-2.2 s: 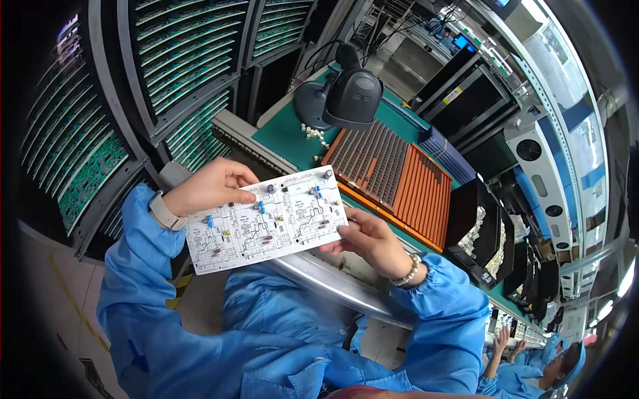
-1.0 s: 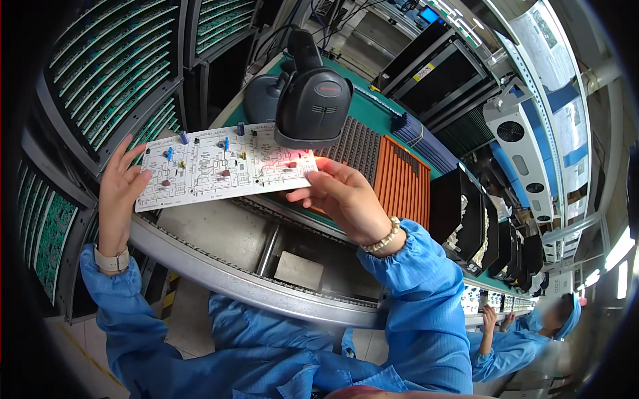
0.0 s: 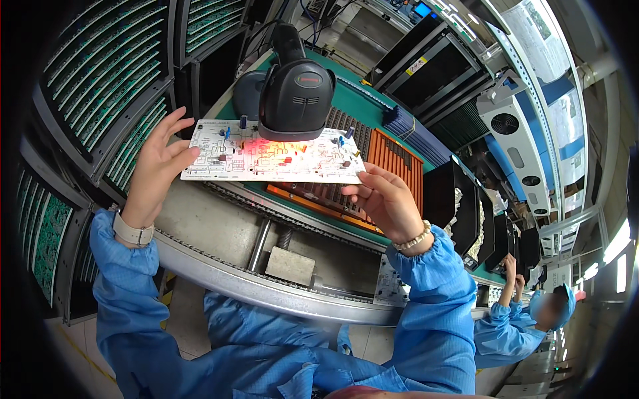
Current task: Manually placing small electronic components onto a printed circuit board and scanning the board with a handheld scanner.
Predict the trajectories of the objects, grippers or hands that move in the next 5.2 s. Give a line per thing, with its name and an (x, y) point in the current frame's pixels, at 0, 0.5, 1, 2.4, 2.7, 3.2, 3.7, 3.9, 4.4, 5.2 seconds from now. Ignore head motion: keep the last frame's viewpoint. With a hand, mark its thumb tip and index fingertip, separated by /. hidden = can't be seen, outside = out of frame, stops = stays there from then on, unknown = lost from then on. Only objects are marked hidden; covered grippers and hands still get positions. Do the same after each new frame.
white printed circuit board panel: (273, 153) (279, 147) (316, 148) (315, 147) (313, 146) (294, 234) (275, 250) stops
left hand: (194, 149)/(186, 109) (200, 142)/(192, 103) (236, 141)/(229, 104) (228, 140)/(248, 133) (223, 143)/(245, 134) (221, 216)/(229, 205) (214, 223)/(215, 215) (214, 223)/(213, 216) (301, 184)/(305, 176) (309, 181)/(312, 176)
right hand: (364, 173)/(350, 166) (372, 164)/(355, 156) (404, 167)/(388, 159) (402, 164)/(389, 160) (401, 159)/(388, 155) (371, 255)/(376, 264) (338, 283)/(345, 289) (333, 283)/(336, 278) (386, 232)/(390, 226) (394, 162)/(389, 150)

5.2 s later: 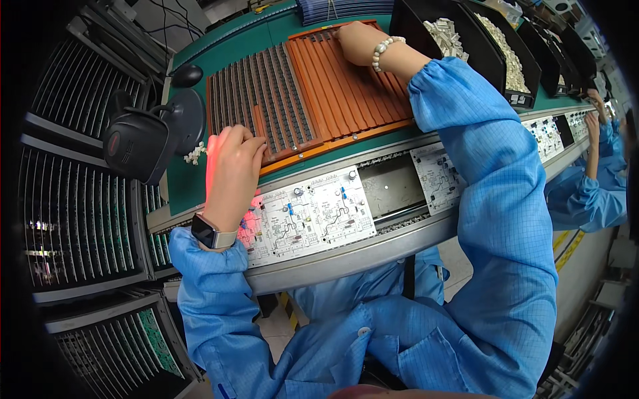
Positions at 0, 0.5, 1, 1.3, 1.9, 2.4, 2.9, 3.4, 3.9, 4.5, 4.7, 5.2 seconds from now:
small black electronic component: hidden hidden hidden (369, 150) (369, 161) (365, 165) (366, 160) (366, 160) (368, 161) (355, 225) hidden hidden
left hand: (260, 148)/(260, 141) (317, 204)/(315, 198) (332, 222)/(336, 213) (348, 209)/(350, 199) (352, 210)/(353, 202) (354, 209)/(355, 202) (351, 210)/(356, 202) (341, 224)/(353, 201) (345, 225)/(361, 200) (271, 175)/(275, 161) (235, 160)/(236, 151) (214, 156)/(215, 145)
right hand: (352, 45)/(338, 39) (371, 87)/(374, 93) (374, 115)/(374, 107) (375, 156)/(372, 144) (377, 165)/(374, 154) (376, 169)/(372, 159) (375, 165)/(372, 155) (375, 164)/(372, 153) (379, 166)/(375, 156) (367, 230)/(360, 220) (358, 237)/(351, 227) (358, 231)/(347, 222)

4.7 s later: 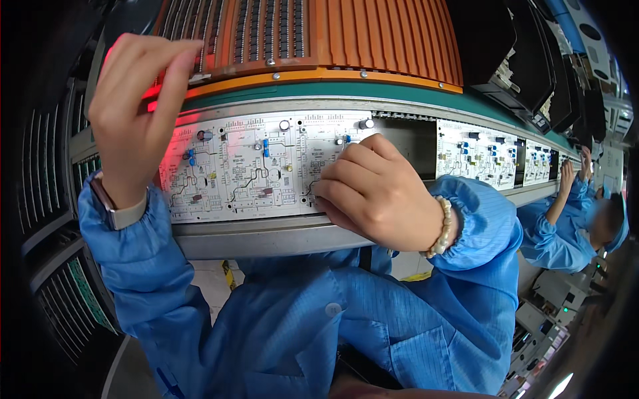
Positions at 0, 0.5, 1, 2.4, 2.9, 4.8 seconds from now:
small white connector: hidden hidden hidden hidden (280, 131) (315, 155)
left hand: (184, 58)/(189, 43) (156, 50)/(164, 34) (140, 51)/(139, 46) (128, 82)/(130, 61) (267, 135)/(270, 121) (301, 163)/(309, 148)
right hand: (330, 204)/(326, 190) (331, 195)/(321, 182) (335, 204)/(323, 188) (482, 51)/(482, 44) (487, 48)/(487, 40) (335, 204)/(330, 189)

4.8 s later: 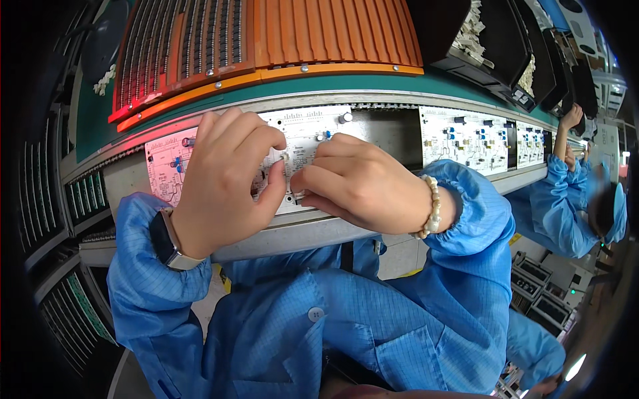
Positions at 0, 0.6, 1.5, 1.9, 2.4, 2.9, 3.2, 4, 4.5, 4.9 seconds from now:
small white connector: (283, 156) (260, 136) hidden hidden hidden hidden hidden hidden hidden hidden
long white connector: (298, 195) (320, 192) stops
small black chip: hidden hidden hidden hidden hidden hidden hidden hidden (258, 161) (275, 154)
left hand: (270, 166)/(275, 149) (251, 145)/(244, 139) (127, 69)/(129, 64) (154, 71)/(156, 64) (161, 73)/(156, 71) (161, 78)/(151, 72) (229, 144)/(218, 138) (248, 168)/(246, 157) (260, 170)/(259, 158) (268, 164)/(268, 155)
right hand: (309, 204)/(301, 189) outside/(470, 326) outside/(474, 369) outside/(470, 371) outside/(463, 370) outside/(430, 368) outside (302, 25)/(292, 13) (324, 178)/(320, 171) (323, 183)/(313, 168)

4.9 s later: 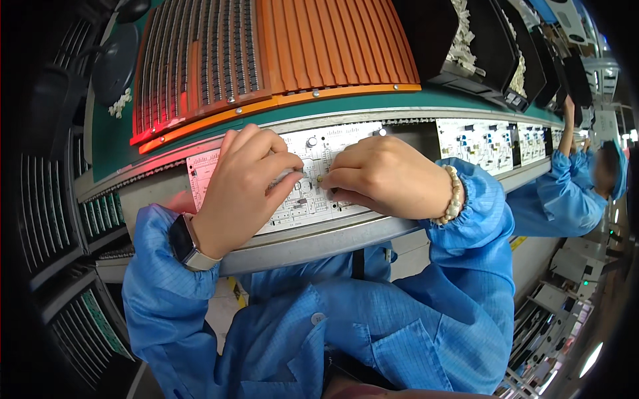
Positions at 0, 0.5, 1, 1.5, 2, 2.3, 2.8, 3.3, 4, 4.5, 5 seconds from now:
small black chip: (301, 171) (312, 175) (310, 176) (319, 172) (328, 169) stops
small black electronic component: hidden hidden hidden hidden (325, 166) (310, 180) (290, 200) (286, 205) (290, 204) (293, 201) (295, 201)
left hand: (292, 180)/(292, 172) (304, 184)/(306, 173) (301, 186)/(305, 172) (296, 213)/(293, 196) (224, 171)/(237, 140) (109, 112)/(110, 105) (123, 120)/(117, 116) (130, 109)/(126, 105) (120, 110)/(116, 97) stops
right hand: (343, 196)/(333, 182) (346, 182)/(350, 168) (330, 182)/(330, 166) (329, 179)/(323, 164) (332, 175)/(322, 162) (304, 204)/(292, 194) (305, 205)/(290, 192) (300, 212)/(290, 199) (303, 209)/(297, 201) (306, 206)/(303, 200) (307, 204)/(302, 199)

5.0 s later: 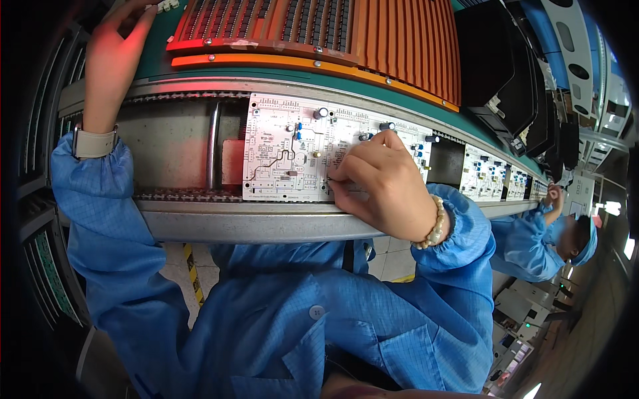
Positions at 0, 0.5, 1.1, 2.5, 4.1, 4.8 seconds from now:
small black electronic component: (329, 179) (345, 178) stops
left hand: (148, 12)/outside (122, 23)/(130, 5) (304, 139)/(317, 118) outside (269, 95)/(280, 80) (287, 144)/(294, 133)
right hand: (340, 185)/(341, 178) (414, 149)/(414, 120) (477, 79)/(485, 71) (468, 81)/(472, 82) (358, 200)/(358, 190) (415, 16)/(418, 19)

